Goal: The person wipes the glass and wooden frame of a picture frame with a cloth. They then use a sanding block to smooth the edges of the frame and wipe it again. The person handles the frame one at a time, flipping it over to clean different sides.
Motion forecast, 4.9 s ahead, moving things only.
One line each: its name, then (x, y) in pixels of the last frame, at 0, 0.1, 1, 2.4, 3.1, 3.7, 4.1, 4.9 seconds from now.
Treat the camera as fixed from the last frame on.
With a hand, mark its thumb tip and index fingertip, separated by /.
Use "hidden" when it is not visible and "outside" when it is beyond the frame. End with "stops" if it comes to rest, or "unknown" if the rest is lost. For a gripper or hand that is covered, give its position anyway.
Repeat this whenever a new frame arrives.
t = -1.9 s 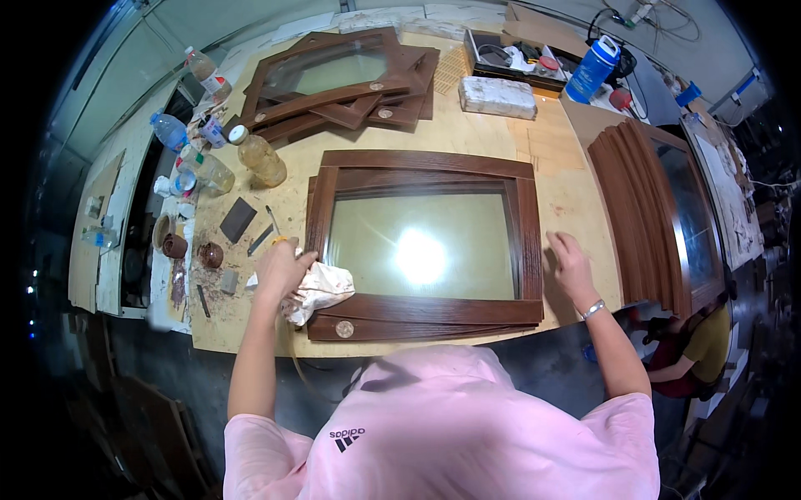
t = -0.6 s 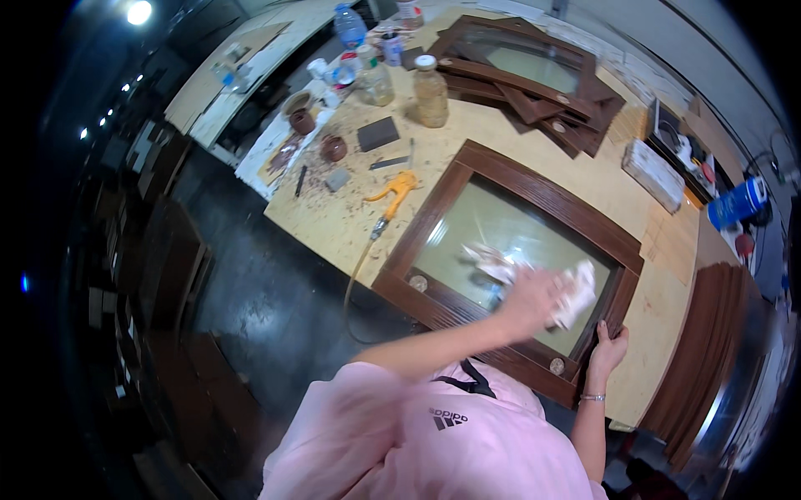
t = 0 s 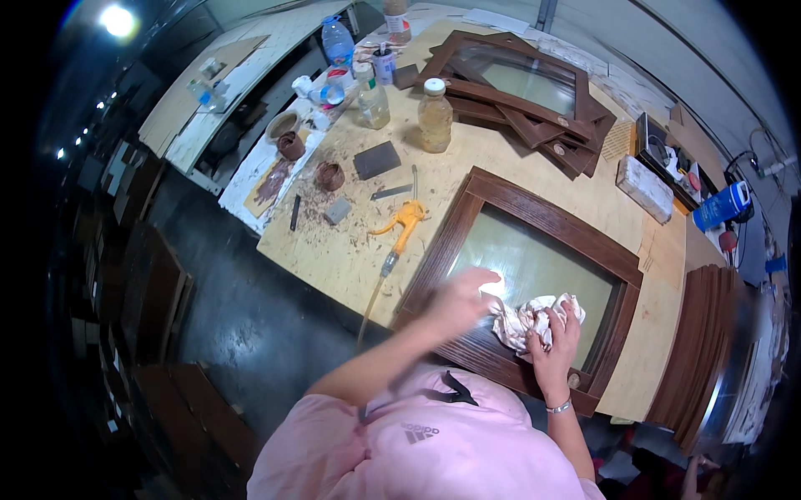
stained white cloth: (528, 322) (520, 321) (498, 317) (501, 317) (486, 305) (496, 300) (519, 294) (490, 278)
gray sanding block: (337, 211) (337, 211) (337, 211) (429, 189) (431, 210) hidden hidden hidden
left hand: (488, 296)/(497, 285) (421, 244)/(425, 236) (442, 196)/(450, 190) (432, 200)/(430, 191) (434, 211)/(439, 201) (431, 233)/(427, 229) (476, 259)/(476, 254) (455, 246)/(457, 240)
right hand: (531, 335)/(548, 311) (513, 338)/(529, 315) (486, 330)/(502, 313) (486, 330)/(504, 314) (474, 320)/(494, 306) (472, 315)/(489, 308) (470, 306)/(486, 298) (455, 290)/(476, 279)

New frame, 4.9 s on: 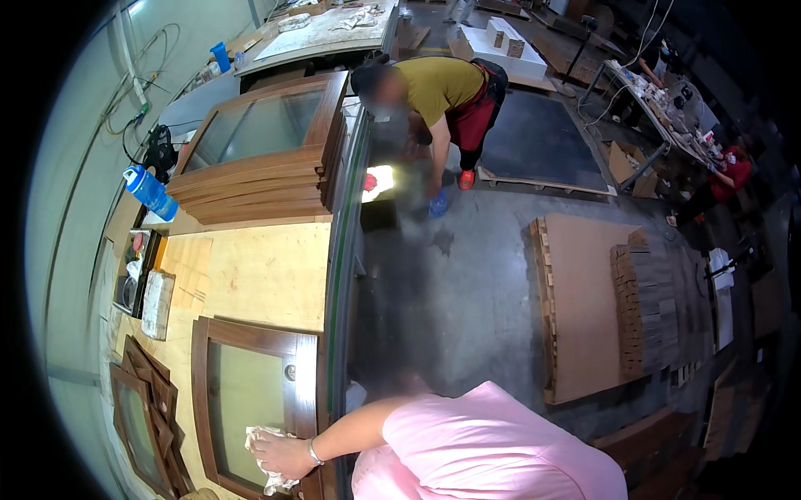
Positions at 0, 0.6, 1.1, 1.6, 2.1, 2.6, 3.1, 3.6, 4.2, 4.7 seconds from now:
stained white cloth: (265, 455) (270, 455) (271, 452) (269, 466) (275, 448) (274, 445) (277, 443) (276, 444) (274, 444) (273, 456)
gray sanding block: hidden outside (274, 499) (276, 497) outside outside outside outside outside outside
left hand: (263, 478)/(260, 475) (275, 498)/(270, 494) outside/(268, 496) (280, 494)/(272, 486) outside outside outside outside outside outside
right hand: (286, 479)/(272, 465) (288, 477)/(271, 462) (289, 471)/(272, 459) (287, 467)/(273, 457) (289, 452)/(269, 446) (287, 450)/(268, 443) (287, 448)/(269, 442) (287, 449)/(268, 444) (287, 449)/(269, 442) (287, 460)/(270, 451)

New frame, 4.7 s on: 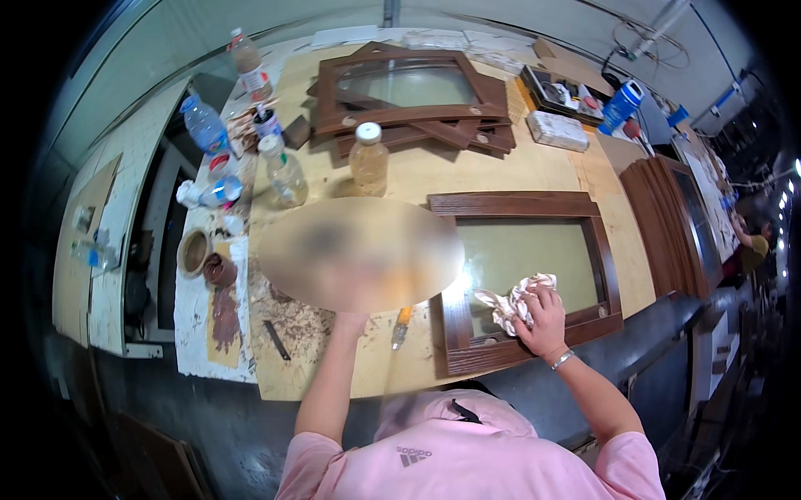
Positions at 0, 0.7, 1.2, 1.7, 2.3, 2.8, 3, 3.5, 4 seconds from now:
stained white cloth: (518, 301) (521, 305) (526, 297) (520, 296) (528, 295) (547, 300) (552, 297) (491, 320) (418, 206)
gray sanding block: (318, 263) (418, 210) (411, 228) (417, 244) (443, 343) (513, 353) (562, 330) (546, 292) (540, 301)
left hand: (376, 267)/(369, 255) (420, 220)/(415, 205) (411, 238)/(409, 222) (427, 253)/(421, 238) (448, 351)/(447, 334) (505, 363)/(515, 341) (527, 328)/(535, 305) (490, 339)/(506, 318) (416, 202)/(414, 188)
right hand: (516, 317)/(524, 298) (513, 321)/(521, 301) (516, 315)/(524, 296) (518, 311)/(524, 293) (519, 309)/(525, 288) (514, 366)/(518, 339) (557, 339)/(562, 326) (545, 299)/(552, 293) (537, 305)/(546, 299)

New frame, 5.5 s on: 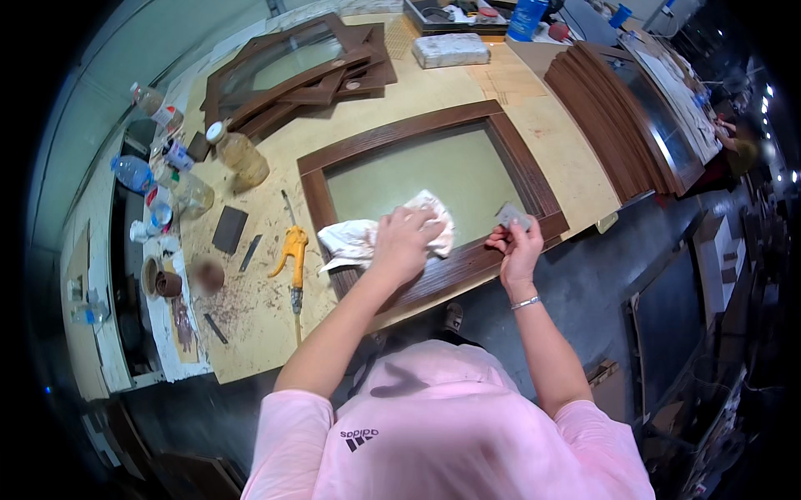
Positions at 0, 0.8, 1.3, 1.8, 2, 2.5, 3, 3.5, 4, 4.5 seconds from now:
stained white cloth: (386, 234) (354, 251) (371, 266) (401, 255) (404, 253) (405, 251) (405, 253) (403, 252) (404, 252) (506, 171)
gray sanding block: (513, 219) (497, 223) (537, 208) (531, 131) (507, 115) (491, 96) (522, 137) (541, 168) (566, 220) (535, 260)
left hand: (416, 243)/(439, 226) (403, 243)/(415, 237) (419, 258)/(430, 251) (421, 267)/(428, 255) (423, 268)/(429, 256) (424, 268)/(427, 256) (421, 270)/(424, 256) (419, 267)/(423, 253) (417, 264)/(422, 251) (513, 184)/(532, 169)
right hand: (510, 219)/(508, 217) (496, 224)/(498, 219) (536, 211)/(538, 200) (531, 138)/(530, 126) (510, 120)/(506, 108) (492, 102)/(489, 95) (522, 137)/(514, 131) (538, 164)/(529, 156) (568, 224)/(559, 214) (539, 270)/(537, 247)

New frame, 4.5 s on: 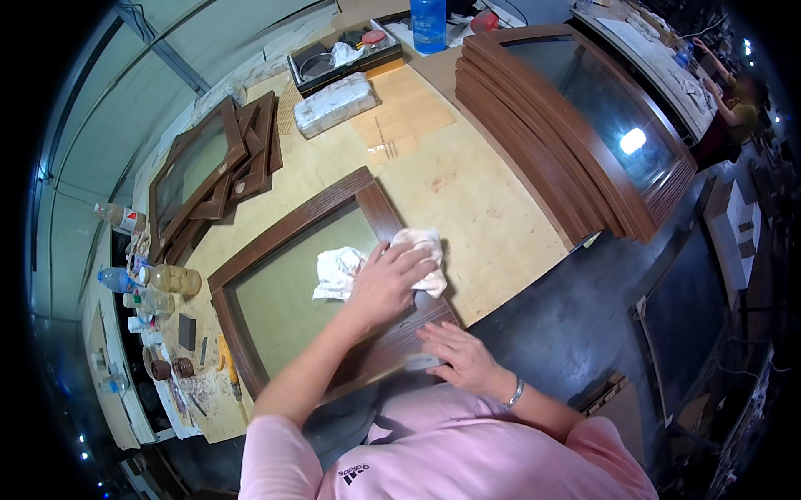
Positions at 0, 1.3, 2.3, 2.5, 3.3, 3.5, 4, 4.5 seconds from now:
stained white cloth: (378, 264) (355, 245) (308, 224) (306, 228) (305, 228) (301, 221) (373, 333) (286, 321)
gray sanding block: (423, 361) (416, 361) (402, 162) (375, 156) (402, 167) (461, 244) (523, 295) (440, 349)
left hand: (395, 273)/(416, 249) (368, 250)/(385, 227) (316, 182)/(310, 181) (317, 184)/(312, 184) (317, 183)/(312, 178) (326, 187)/(325, 169) (357, 314)/(365, 293) (260, 305)/(260, 286)
right hand: (430, 371)/(424, 347) (420, 371)/(411, 342) (401, 167)/(399, 154) (379, 161)/(374, 153) (402, 173)/(402, 162) (460, 250)/(460, 233) (515, 300)/(523, 285) (435, 351)/(445, 338)

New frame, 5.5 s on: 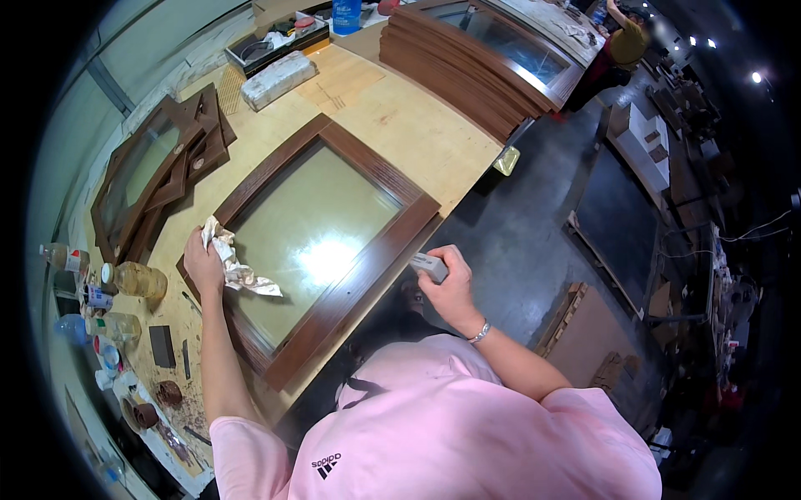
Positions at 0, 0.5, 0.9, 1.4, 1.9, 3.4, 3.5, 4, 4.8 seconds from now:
stained white cloth: (234, 262) (235, 265) (237, 266) (243, 250) (246, 249) (275, 368) (285, 359) (336, 302) (379, 266)
gray sanding block: (429, 266) (454, 209) (385, 307) (360, 326) (299, 416) (195, 406) stops
left hand: (208, 242)/(199, 228) (206, 244)/(200, 228) (208, 244)/(200, 229) (217, 233)/(209, 225) (218, 232)/(210, 225) (228, 291)/(215, 274) (241, 283)/(228, 265) (254, 284)/(238, 261) (378, 276)/(358, 231)
right hand: (424, 270)/(431, 257) (450, 212)/(458, 205) (380, 311)/(382, 295) (341, 333)/(348, 318) (298, 427)/(284, 414) (291, 390)/(261, 391) (306, 381)/(276, 382) (349, 325)/(326, 320) (396, 225)/(386, 202)

